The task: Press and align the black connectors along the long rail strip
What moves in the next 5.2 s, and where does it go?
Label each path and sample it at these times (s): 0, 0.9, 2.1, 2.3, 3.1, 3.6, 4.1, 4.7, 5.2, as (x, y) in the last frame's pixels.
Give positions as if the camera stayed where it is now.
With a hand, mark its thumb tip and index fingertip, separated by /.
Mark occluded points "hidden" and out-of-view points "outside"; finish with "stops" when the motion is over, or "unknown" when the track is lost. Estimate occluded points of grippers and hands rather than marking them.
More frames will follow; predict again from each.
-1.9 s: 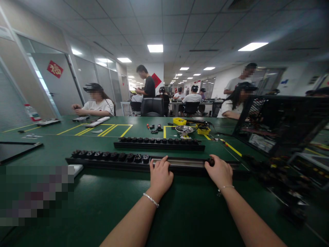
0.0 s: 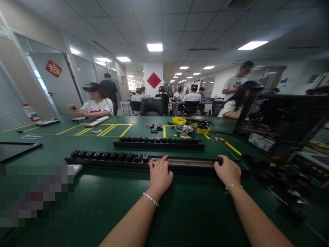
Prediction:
black socket connector: (220, 161) (224, 161) (230, 161) (232, 161) (238, 162) (242, 162) (243, 163) (244, 163) (257, 166)
right hand: (217, 161)/(218, 157) (220, 161)/(222, 157) (226, 162)/(228, 158) (227, 162)/(229, 158) (233, 162)/(236, 158) (236, 162)/(241, 159) (237, 162)/(243, 159) (238, 162)/(244, 160) (248, 164)/(255, 163)

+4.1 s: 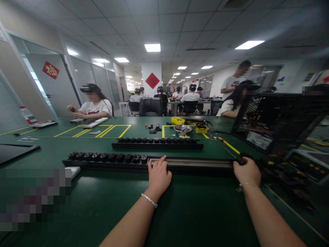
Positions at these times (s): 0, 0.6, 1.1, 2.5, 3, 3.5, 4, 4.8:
black socket connector: (242, 161) (243, 162) (256, 164) hidden hidden hidden hidden hidden
black socket connector: (144, 159) (144, 159) (144, 159) (144, 159) (146, 158) (153, 160) (156, 159) (160, 160)
left hand: (167, 171)/(169, 167) (167, 171)/(169, 167) (167, 171)/(169, 168) (158, 162)/(154, 154) (158, 162)/(156, 155) (158, 162)/(151, 153) (160, 162)/(155, 153) (161, 162)/(159, 155)
right hand: (235, 161)/(242, 158) (237, 160)/(243, 159) (247, 163)/(253, 161) (211, 160)/(208, 158) stops

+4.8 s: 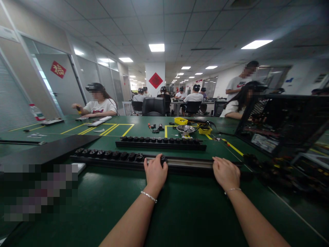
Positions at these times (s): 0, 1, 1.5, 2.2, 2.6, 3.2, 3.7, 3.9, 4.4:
black socket connector: (163, 159) (168, 159) (169, 160) (172, 160) (173, 160) (175, 160) (176, 160) (176, 160) (179, 160)
left hand: (164, 162)/(161, 155) (167, 164)/(167, 156) (168, 164)/(167, 157) (168, 164)/(169, 162) (168, 164)/(171, 162) stops

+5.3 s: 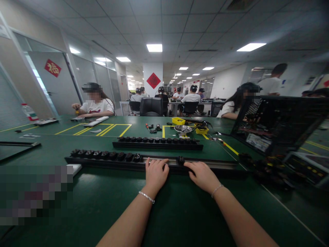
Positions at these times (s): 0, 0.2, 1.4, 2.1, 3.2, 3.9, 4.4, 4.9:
black socket connector: (180, 161) (181, 161) (189, 161) (191, 161) (201, 162) (204, 161) (210, 161) (214, 161)
right hand: (191, 172)/(184, 165) (192, 172)/(184, 165) (196, 168)/(192, 167) (187, 161)/(189, 158) (198, 162)/(198, 160) (200, 161)/(202, 159) (206, 161)/(208, 159) (210, 161)/(211, 158)

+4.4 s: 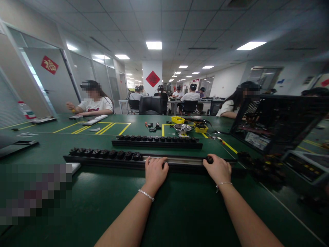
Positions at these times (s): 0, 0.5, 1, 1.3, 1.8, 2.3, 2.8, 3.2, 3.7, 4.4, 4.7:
black socket connector: (209, 160) (213, 159) (218, 160) (220, 160) (223, 161) (224, 161) (227, 161) (229, 161) (233, 162) (238, 161) (239, 161)
right hand: (206, 159)/(207, 157) (209, 160)/(211, 156) (215, 160)/(216, 156) (216, 160)/(218, 157) (219, 160)/(221, 158) (219, 160)/(221, 159) (222, 160)/(225, 156) (223, 160)/(227, 157) (227, 161)/(230, 157) (232, 161)/(236, 157) (233, 160)/(239, 158)

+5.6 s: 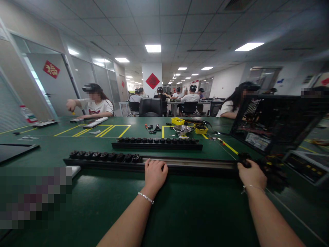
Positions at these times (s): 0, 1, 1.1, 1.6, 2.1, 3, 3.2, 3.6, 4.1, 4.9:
black socket connector: (246, 164) (253, 166) (253, 166) (255, 166) (262, 168) hidden hidden hidden hidden hidden
left hand: (166, 164)/(167, 167) (165, 164)/(167, 167) (165, 164)/(167, 167) (165, 164)/(166, 167) (164, 164)/(166, 168) (148, 160)/(144, 151) (145, 160)/(139, 152) (145, 160)/(142, 153) (145, 160)/(140, 152) (144, 159)/(139, 151)
right hand: (239, 162)/(246, 161) (244, 163)/(250, 162) (245, 163)/(251, 163) (246, 162)/(252, 164) (250, 164)/(258, 164) unknown

